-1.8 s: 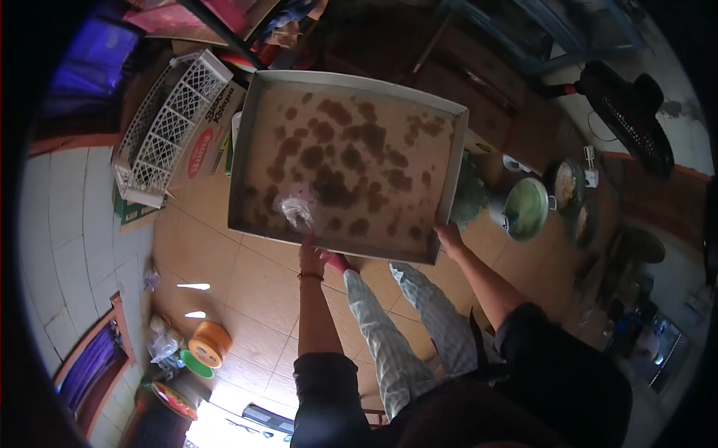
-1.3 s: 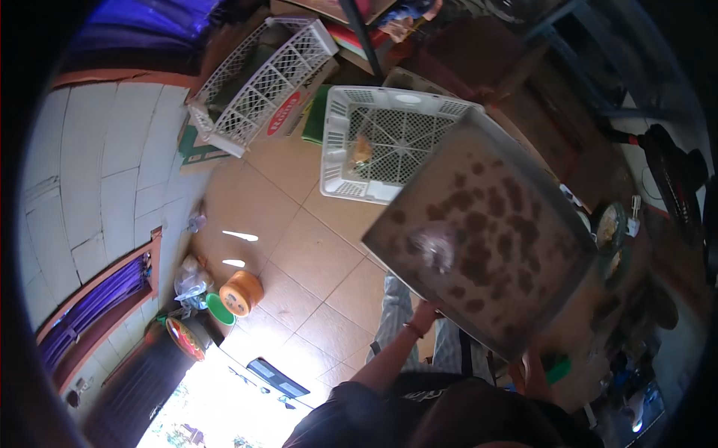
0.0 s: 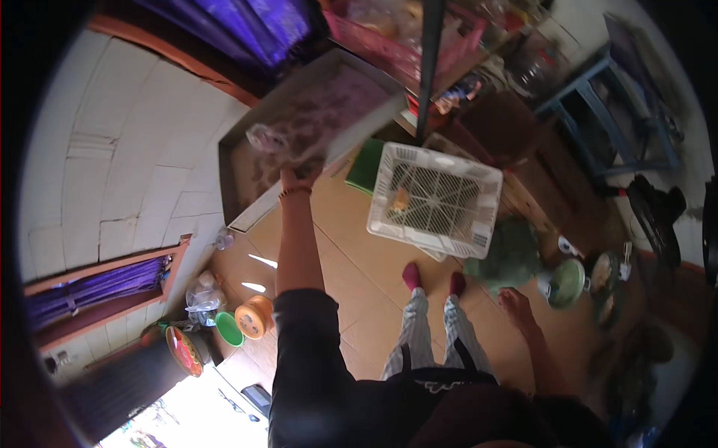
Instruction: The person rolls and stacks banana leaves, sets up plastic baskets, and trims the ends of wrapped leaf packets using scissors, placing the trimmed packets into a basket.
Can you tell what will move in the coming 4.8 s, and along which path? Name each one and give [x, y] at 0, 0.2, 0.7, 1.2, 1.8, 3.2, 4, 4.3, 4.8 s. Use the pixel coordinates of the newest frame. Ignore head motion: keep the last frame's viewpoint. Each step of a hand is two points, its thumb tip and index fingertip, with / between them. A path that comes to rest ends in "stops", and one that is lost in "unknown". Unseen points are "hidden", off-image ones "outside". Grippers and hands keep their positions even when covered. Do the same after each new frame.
empty white plastic basket: [434, 199] [434, 199] [434, 199] [432, 199] [482, 266] [520, 418] [431, 343] [409, 325] [391, 320]
small wrapped snack: [399, 200] [399, 200] [399, 200] [399, 200] [444, 262] outside hidden hidden hidden
left hand: [290, 156]/[300, 149] [304, 134]/[310, 129] [368, 197]/[378, 195] [423, 241]/[424, 238] [447, 320]/[444, 304] [501, 427]/[494, 422] [379, 371]/[386, 369] [369, 366]/[375, 365] [365, 374]/[367, 374]
right hand: [502, 298]/[502, 292] [501, 303]/[501, 299] [471, 271]/[470, 267] [418, 215]/[410, 207] [454, 267]/[452, 252] outside [482, 345]/[480, 346] [463, 279]/[465, 278] [452, 245]/[457, 242]

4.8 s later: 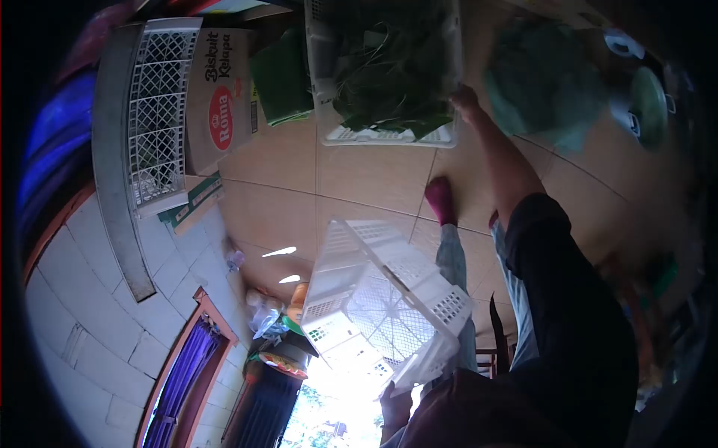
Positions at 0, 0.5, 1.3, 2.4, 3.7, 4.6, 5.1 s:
empty white plastic basket: [384, 308] [339, 333] hidden hidden hidden hidden hidden
cream basket of leaf scraps: [385, 69] [543, 184] [686, 342] [700, 281] [675, 254] [653, 240] [646, 241]
left hand: [394, 383]/[403, 374] [357, 383]/[370, 376] [666, 334]/[652, 303] unknown
right hand: [447, 101]/[451, 92] [592, 247]/[594, 232] [638, 403]/[642, 396] [690, 333]/[690, 329] [689, 277]/[686, 276] [665, 274]/[664, 273] [687, 257]/[688, 262]

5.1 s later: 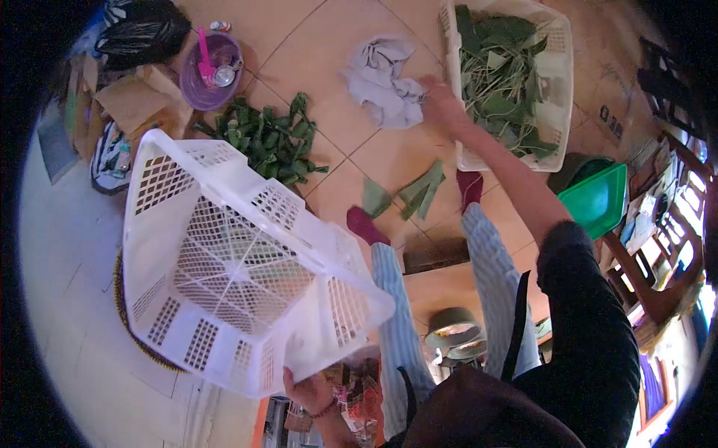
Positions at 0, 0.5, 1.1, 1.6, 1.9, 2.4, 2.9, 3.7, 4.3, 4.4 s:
empty white plastic basket: [247, 267] [275, 275] [362, 327] [493, 376] [528, 354] [468, 373] [283, 288] [265, 269] [215, 272] [219, 274]
light grey cloth: [384, 82] [411, 167] [499, 386] [512, 417] hidden hidden hidden hidden hidden hidden
small banana leaf scrap: [375, 11] [375, 11] [375, 11] [375, 11] [375, 11] [375, 11] [375, 11] [375, 11] [375, 11] [467, 29]
left hand: [283, 370]/[289, 350] [310, 376]/[309, 355] [323, 367]/[329, 344] [425, 403]/[424, 379] [479, 385]/[474, 368] [410, 401]/[413, 376] [292, 338]/[301, 327] [282, 296]/[284, 280] [227, 301]/[228, 286] [226, 302]/[228, 287]
right hand: [433, 102]/[429, 78] [426, 189]/[425, 166] [499, 385]/[509, 369] [504, 427]/[504, 421] [518, 401]/[522, 396] [484, 368]/[483, 363] [490, 306]/[489, 304] [463, 129]/[462, 116] [456, 44]/[442, 25] [452, 47]/[440, 31]

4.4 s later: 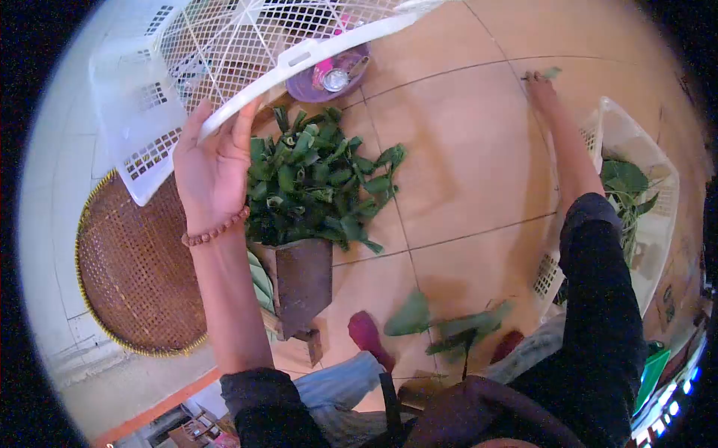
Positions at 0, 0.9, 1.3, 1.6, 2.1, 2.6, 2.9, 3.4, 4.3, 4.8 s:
empty white plastic basket: [236, 62] [477, 166] [549, 225] [473, 196] [470, 173] [466, 170] [469, 168] [456, 173] [445, 194] [469, 157]
triangular banana leaf piece: [409, 315] [409, 315] [401, 316] [400, 317] [594, 312] hidden hidden hidden hidden hidden
bunch of banana leaf offcuts: [469, 327] [448, 323] [441, 321] [440, 312] hidden hidden hidden hidden hidden hidden
narrow banana leaf strip: hidden hidden hidden [445, 367] [445, 367] [444, 296] [423, 288] [571, 337] hidden hidden
thin leaf sliver: hidden hidden hidden [439, 316] [439, 316] [439, 316] [439, 316] [439, 316] [444, 347] hidden

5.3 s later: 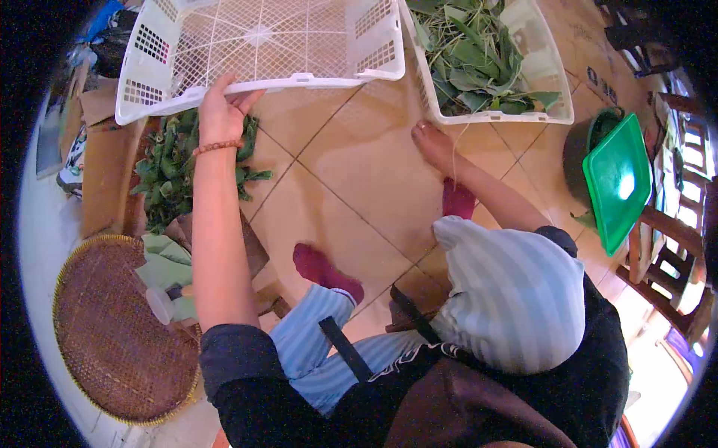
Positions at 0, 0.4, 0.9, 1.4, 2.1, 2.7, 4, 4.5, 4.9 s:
empty white plastic basket: [261, 45] [255, 46] [238, 45] [268, 75] [199, 17] outside outside stops
cream basket of leaf scraps: [488, 58] [488, 58] [488, 58] [475, 38] [461, 51] [343, 86] [323, 128] stops
left hand: [233, 74]/[236, 76] [217, 80]/[223, 82] [180, 98]/[186, 99] [199, 112]/[205, 109] [101, 87]/[112, 81] outside unknown
right hand: [421, 142]/[418, 137] [427, 159]/[423, 158] [449, 119]/[447, 115] [480, 128]/[477, 126] [407, 130]/[399, 117] [397, 198]/[384, 183] [463, 137]/[454, 133] [139, 267]/[135, 271] [165, 337]/[159, 339]

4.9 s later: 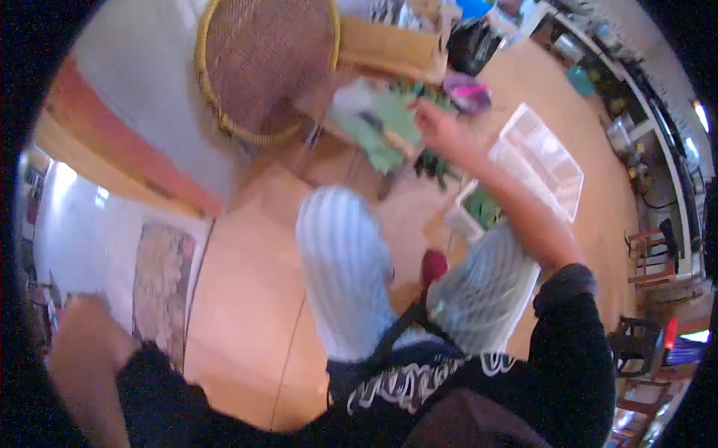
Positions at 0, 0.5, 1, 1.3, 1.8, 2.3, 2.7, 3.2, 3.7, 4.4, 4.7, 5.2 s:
small clear plastic container: [352, 101] [350, 92] [336, 62] [345, 89] [365, 96] [365, 114] [359, 110] [375, 113] [376, 116] [366, 82] [354, 62] [357, 48]
round translucent lid: [352, 99] [348, 90] [336, 56] [348, 81] [398, 43] [367, 92] [360, 106] [377, 108] [378, 112] [368, 80] [356, 60] [357, 47]
right hand: [421, 122]/[416, 114] [353, 103]/[354, 98] [367, 62]/[371, 57] [383, 79]/[383, 73] [434, 41]/[430, 44] [384, 59]/[382, 69] [395, 123]/[386, 102] [413, 139]/[394, 120] [390, 130]/[383, 101] [371, 96]/[369, 75] [361, 66]/[360, 62] [372, 51]/[372, 38]

